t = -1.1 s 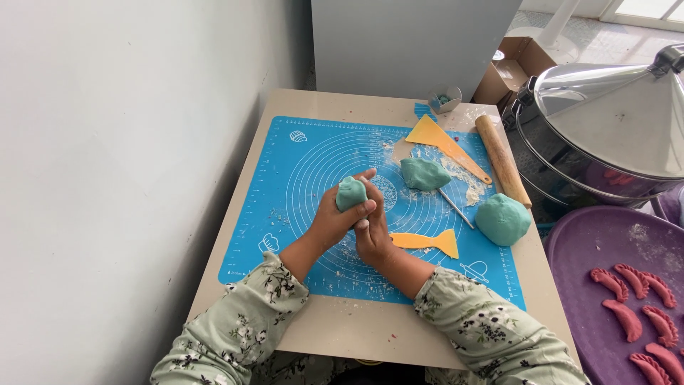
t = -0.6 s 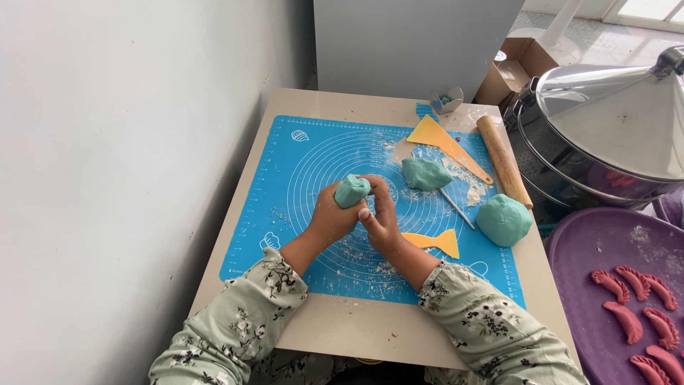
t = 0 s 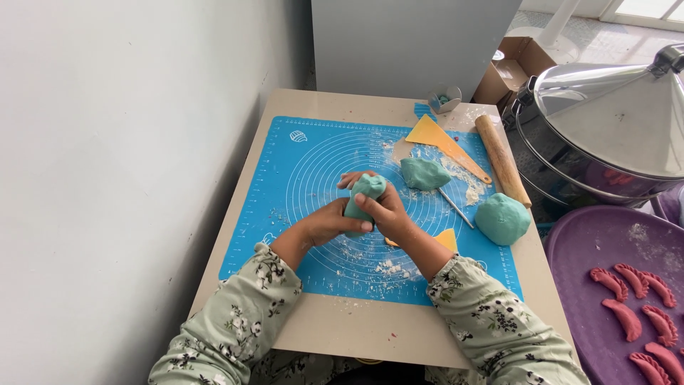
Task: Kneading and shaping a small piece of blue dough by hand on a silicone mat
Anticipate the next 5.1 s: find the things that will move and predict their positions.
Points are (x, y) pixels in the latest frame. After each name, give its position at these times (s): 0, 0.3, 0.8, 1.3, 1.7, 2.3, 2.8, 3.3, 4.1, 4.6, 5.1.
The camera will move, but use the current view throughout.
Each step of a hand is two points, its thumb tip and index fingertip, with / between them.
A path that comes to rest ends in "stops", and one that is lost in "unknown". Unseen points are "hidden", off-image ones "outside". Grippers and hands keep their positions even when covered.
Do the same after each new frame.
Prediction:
small piece of blue-green dough: (362, 202) (366, 205) (372, 206) (381, 202) (373, 203) (355, 189) (368, 193) (364, 202) (326, 192) (330, 192) (353, 202)
left hand: (372, 225)/(375, 211) (378, 229)/(380, 216) (385, 231)/(379, 218) (387, 231)/(382, 225) (388, 229)/(377, 207) (371, 205)/(362, 200) (373, 212)/(370, 195) (373, 209)/(364, 187) (353, 188)/(348, 195) (353, 183)/(340, 162) (372, 211)/(356, 193)
right hand: (356, 192)/(351, 189) (359, 198)/(351, 183) (359, 201)/(351, 202) (388, 179)/(373, 191) (361, 191)/(355, 192) (357, 191)/(349, 184) (353, 201)/(350, 189) (342, 214)/(352, 173) (347, 225)/(349, 168) (338, 212)/(330, 216) (390, 194)/(361, 156)

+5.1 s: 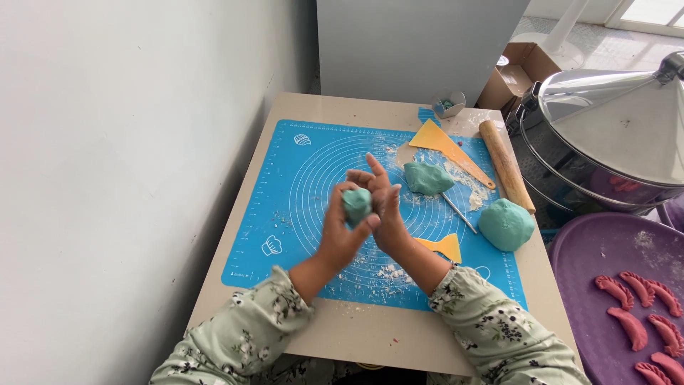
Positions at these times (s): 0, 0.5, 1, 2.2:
small piece of blue-green dough: (356, 205) (321, 222) (369, 217) (370, 215)
left hand: (374, 214)/(358, 197) (287, 200)/(295, 150) (338, 230)/(346, 178) (380, 228)/(373, 197)
right hand: (393, 198)/(363, 160) (338, 252)/(328, 196) (389, 193)/(362, 155) (380, 173)/(383, 164)

